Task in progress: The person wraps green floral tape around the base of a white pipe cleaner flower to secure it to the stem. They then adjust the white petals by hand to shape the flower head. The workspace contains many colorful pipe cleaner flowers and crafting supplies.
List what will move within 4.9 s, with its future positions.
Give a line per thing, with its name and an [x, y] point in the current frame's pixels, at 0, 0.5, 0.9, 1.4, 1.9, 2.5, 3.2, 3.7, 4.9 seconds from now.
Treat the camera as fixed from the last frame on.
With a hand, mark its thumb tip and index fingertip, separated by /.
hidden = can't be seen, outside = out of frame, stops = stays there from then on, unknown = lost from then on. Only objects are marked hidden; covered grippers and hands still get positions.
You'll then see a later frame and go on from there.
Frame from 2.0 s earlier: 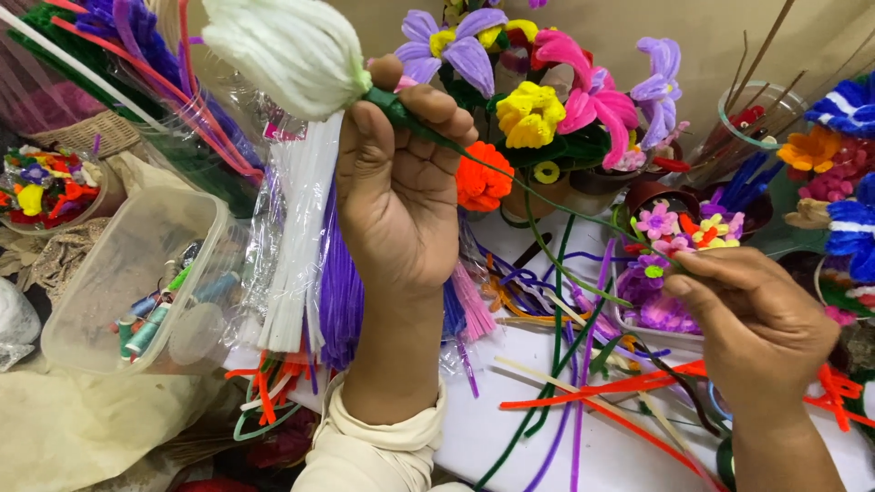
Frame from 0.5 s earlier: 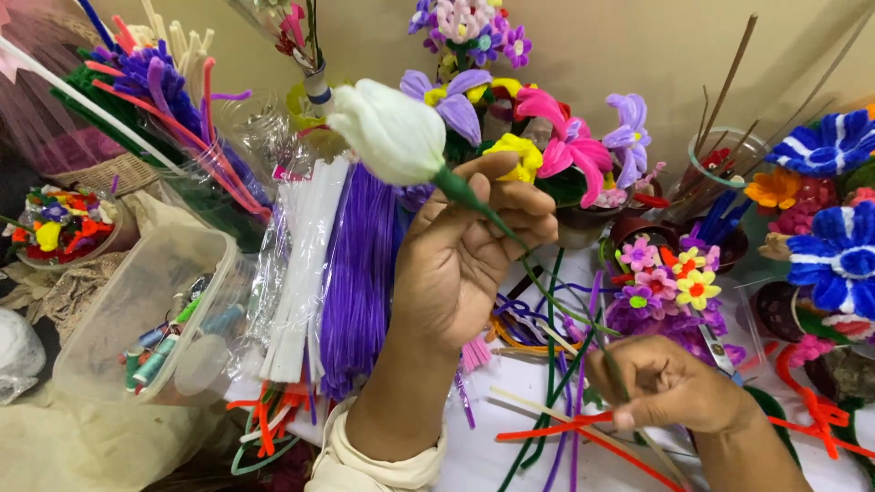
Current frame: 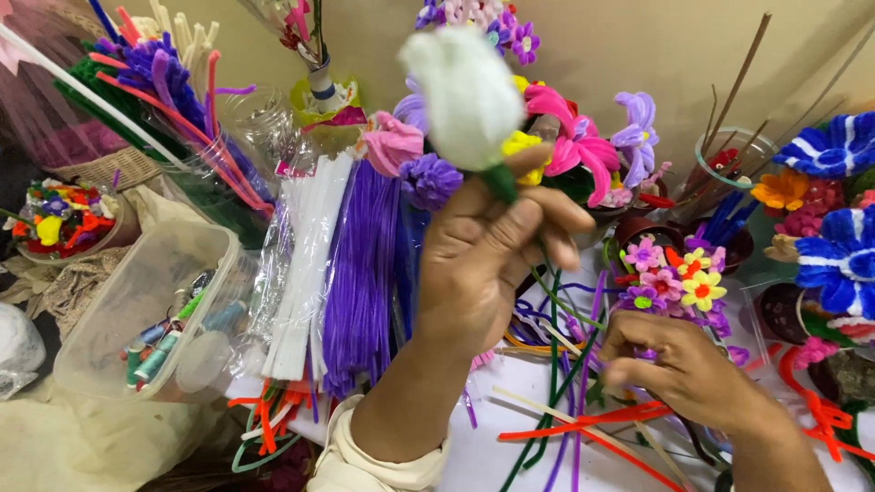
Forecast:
white pipe cleaner flower with green stem: [465, 100] [812, 287] [801, 273] [782, 252] [769, 261] [770, 260] [736, 251] [788, 337] [710, 407]
left hand: [528, 208]/[548, 154] [707, 353]/[697, 315] [702, 322]/[700, 310] [708, 323]/[708, 318] [708, 325]/[717, 341] [706, 320]/[738, 318] [721, 330]/[717, 297] [709, 370]/[718, 356] [627, 385]/[648, 395]
right hand: [599, 365]/[616, 377] [730, 343]/[729, 316] [728, 320]/[725, 287] [722, 309]/[696, 284] [726, 324]/[701, 291] [743, 326]/[712, 320] [694, 321]/[714, 313] outside [754, 475]/[795, 416]

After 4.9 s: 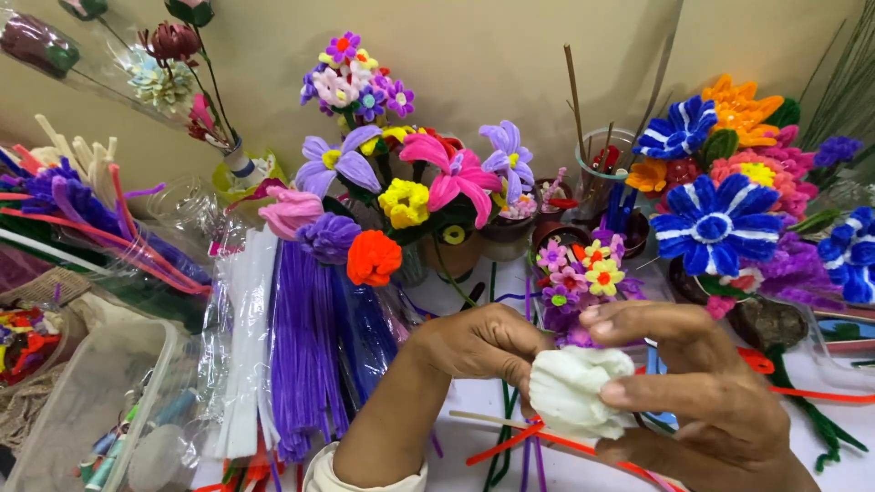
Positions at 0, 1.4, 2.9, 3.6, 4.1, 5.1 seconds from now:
white pipe cleaner flower with green stem: [581, 391] [585, 374] [611, 350] [563, 313] [483, 227] [610, 329]
left hand: [528, 386]/[551, 391] [541, 374]/[571, 392] [564, 355]/[595, 357] [527, 330]/[562, 341] [457, 282]/[509, 286] [554, 335]/[561, 370]
right hand: [604, 445]/[609, 386] [646, 395]/[638, 360] [636, 387]/[646, 286] [697, 335]/[656, 257] [545, 342]/[542, 291] [643, 340]/[608, 324]

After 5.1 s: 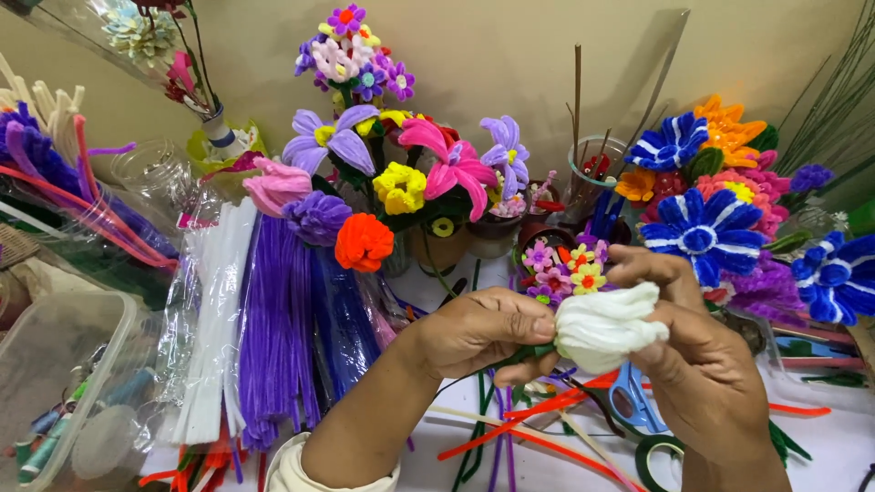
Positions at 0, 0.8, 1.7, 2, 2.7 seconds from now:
white pipe cleaner flower with green stem: [606, 328] [601, 371] [582, 384] [629, 361] [409, 169]
left hand: [548, 331]/[553, 366] [533, 352]/[552, 383] [535, 369]/[552, 394] [561, 360]/[594, 376] [427, 261]/[435, 227]
right hand: [640, 340]/[604, 323] [712, 432]/[624, 332] [636, 389]/[589, 337] [757, 423]/[664, 270] [502, 355]/[476, 351]

